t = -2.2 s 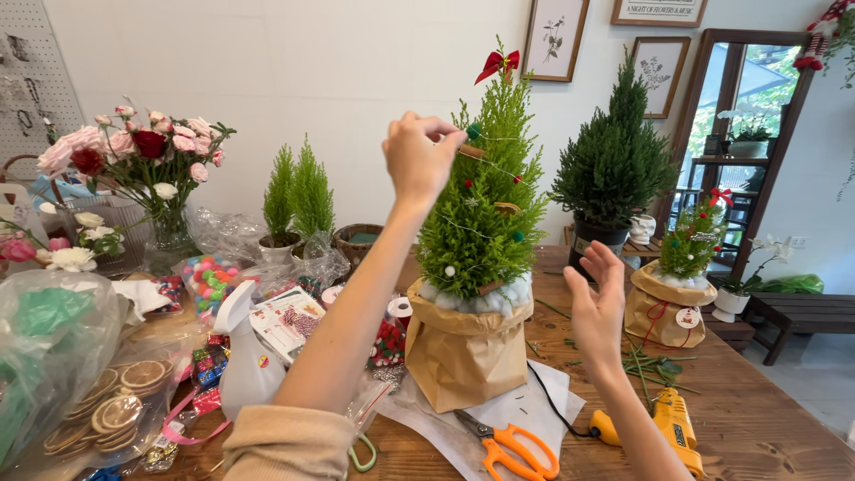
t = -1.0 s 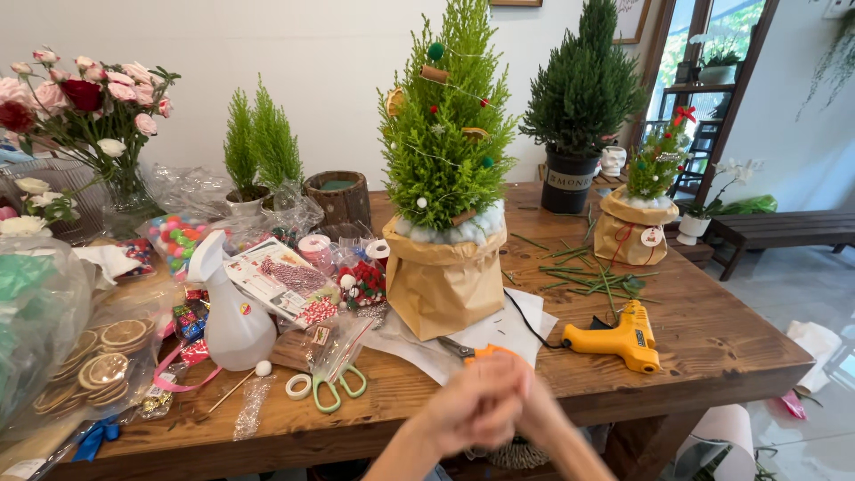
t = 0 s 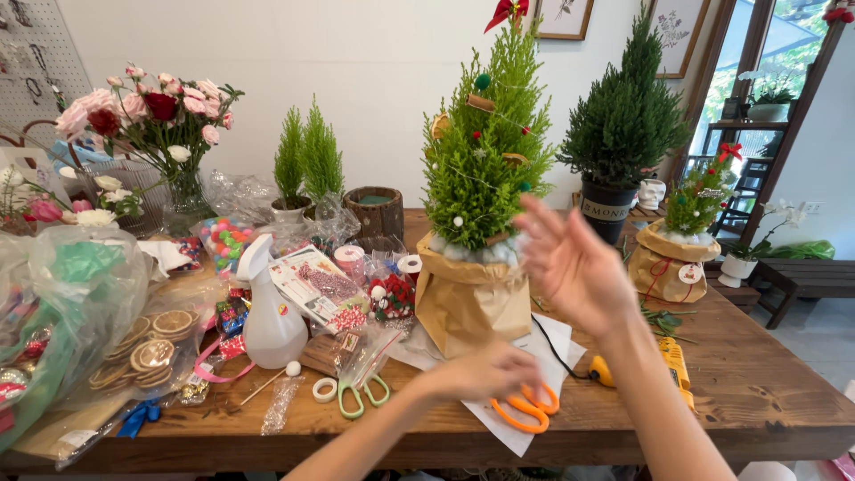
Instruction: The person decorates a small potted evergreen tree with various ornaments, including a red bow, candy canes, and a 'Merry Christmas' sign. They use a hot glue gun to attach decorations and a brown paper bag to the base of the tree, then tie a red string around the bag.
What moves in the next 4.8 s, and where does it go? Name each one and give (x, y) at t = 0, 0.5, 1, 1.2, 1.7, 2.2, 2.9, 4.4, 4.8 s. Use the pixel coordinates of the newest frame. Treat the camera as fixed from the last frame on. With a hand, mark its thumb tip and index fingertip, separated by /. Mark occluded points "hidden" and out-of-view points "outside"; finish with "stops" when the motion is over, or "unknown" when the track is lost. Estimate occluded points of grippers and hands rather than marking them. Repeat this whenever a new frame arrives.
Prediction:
left hand: (527, 374)/(534, 393) (592, 382)/(605, 423) (495, 310)/(520, 323) (550, 368)/(568, 383) (508, 325)/(515, 335) (588, 204)/(590, 222) (528, 255)/(559, 269) (521, 367)/(514, 359) (415, 319)/(423, 333)
right hand: (569, 219)/(526, 211) (528, 373)/(530, 359) (473, 450)/(484, 474) (516, 350)/(521, 368) (561, 217)/(554, 224) (611, 306)/(611, 325) (521, 362)/(520, 366) (497, 365)/(487, 335) (585, 375)/(563, 361)

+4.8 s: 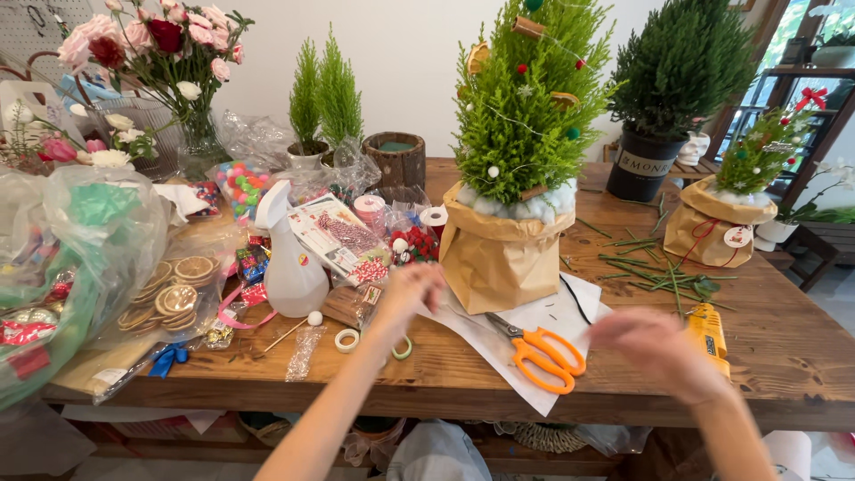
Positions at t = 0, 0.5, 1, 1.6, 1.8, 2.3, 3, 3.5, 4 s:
left hand: (440, 274)/(448, 287) (461, 186)/(456, 184) (469, 290)/(462, 299) (531, 334)/(529, 345) (495, 297)/(491, 304) (452, 311)/(456, 305) (394, 272)/(405, 266) (471, 306)/(496, 294) (458, 307)/(478, 312)
right hand: (615, 338)/(593, 322) (588, 299)/(578, 290) (502, 200)/(464, 206) (534, 304)/(513, 296) (492, 306)/(478, 286) (518, 323)/(514, 316) (506, 319)/(501, 289) (492, 298)/(488, 288) (472, 308)/(473, 301)

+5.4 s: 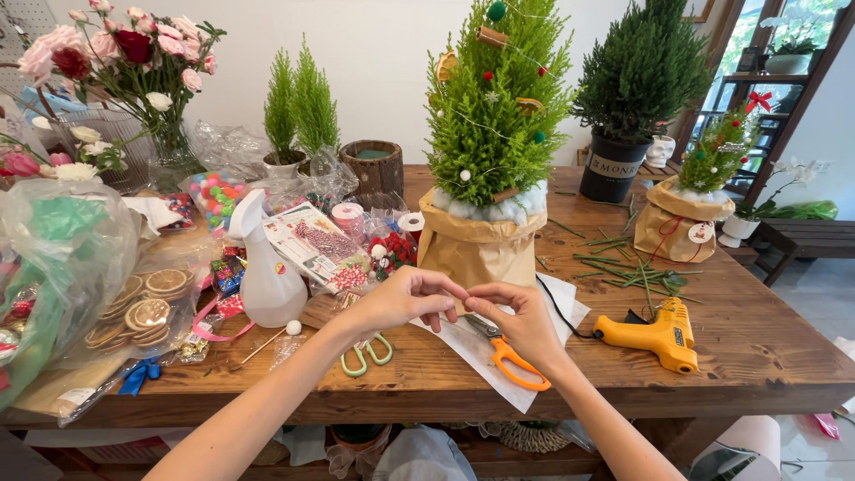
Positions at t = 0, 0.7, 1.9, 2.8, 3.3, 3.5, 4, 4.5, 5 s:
orange-handled scissors: (510, 357) (510, 357) (510, 357) (510, 357) (510, 357) (510, 357) (510, 357) (510, 357) (546, 321)
left hand: (452, 306)/(470, 299) (388, 277)/(393, 278) (434, 227)/(440, 231) (486, 289)/(460, 265) (405, 235)/(412, 234) (406, 224)/(420, 223) (413, 202)/(421, 215) (426, 225)/(427, 220) (434, 276)/(425, 260)
right hand: (466, 301)/(462, 289) (497, 310)/(492, 299) (512, 243)/(525, 237) (517, 226)/(501, 229) (501, 257)/(519, 243) (478, 272)/(510, 241) (496, 245)/(507, 223) (509, 234)/(503, 226) (526, 337)/(538, 297)

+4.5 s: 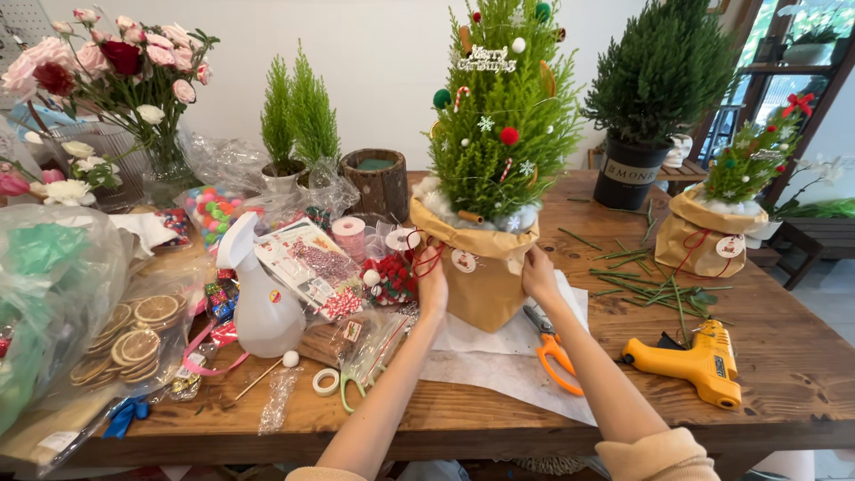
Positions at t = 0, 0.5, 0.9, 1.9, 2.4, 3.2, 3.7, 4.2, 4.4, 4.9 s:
decorated evergreen tree in brown paper bag: (492, 163) (494, 163) (494, 163) (506, 157) (508, 174) stops
orange-handled scissors: (554, 351) (567, 363) (576, 396) (585, 393) stops
left hand: (432, 247)/(433, 240) (441, 304)/(430, 284) (390, 233)/(393, 231) (427, 204)/(438, 207) (520, 213)/(472, 211) (460, 258)/(466, 282) (562, 388)/(557, 398) (611, 479)/outside (502, 412)/(500, 415) (578, 477)/outside
right hand: (520, 251)/(514, 242) (542, 370)/(553, 323) (541, 358)/(569, 325) (544, 225)/(552, 206) (583, 222)/(590, 208) (563, 231)/(550, 234) (557, 278)/(530, 264) (495, 395)/(494, 398) (551, 337)/(538, 314) (560, 285)/(520, 271)

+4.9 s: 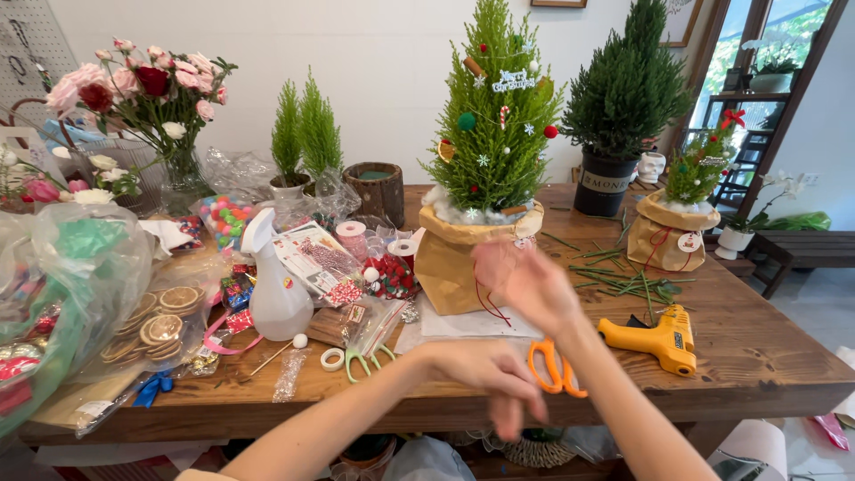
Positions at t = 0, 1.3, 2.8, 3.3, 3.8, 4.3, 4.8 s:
clear bag of mini candy canes: (343, 293) (343, 293) (343, 293) (343, 293) (332, 290) (369, 289) (376, 290)
left hand: (532, 386)/(538, 413) (266, 281)/(217, 261) (284, 298)/(288, 290) (324, 280)/(323, 263) (327, 271)/(329, 269) (353, 264)/(365, 262) (378, 286)/(373, 280)
right hand: (521, 250)/(489, 241) (522, 349)/(528, 318) (528, 356)/(524, 353) (474, 353)/(471, 345) (357, 299)/(372, 271) (370, 280)/(371, 264) (379, 276)/(383, 261)

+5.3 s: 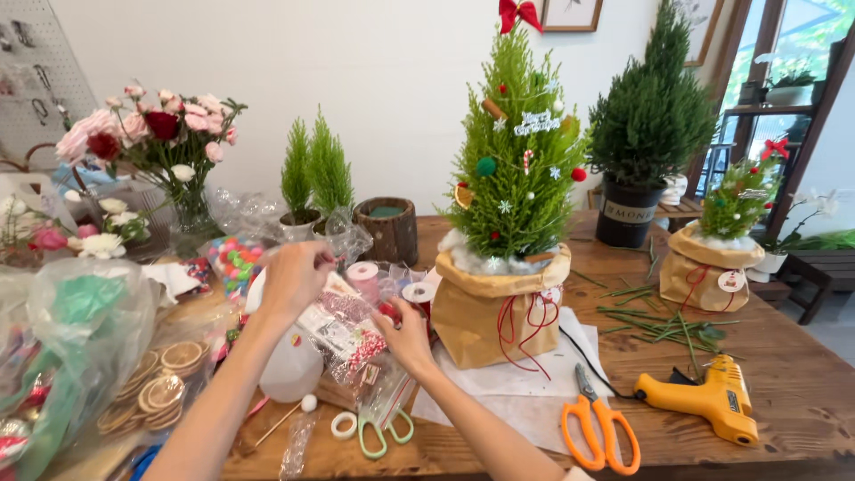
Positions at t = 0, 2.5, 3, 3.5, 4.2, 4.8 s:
yellow hot glue gun: (708, 400) hidden hidden (737, 371) (744, 321) (737, 288)
mini red and white candy cane: hidden (469, 91) (492, 74) (491, 72) (451, 139) (462, 152)
left hand: (336, 275)/(340, 271) (468, 102)/(465, 101) (488, 87)/(487, 84) (490, 79)/(487, 83) (452, 146)/(453, 147) (464, 159)/(462, 165)

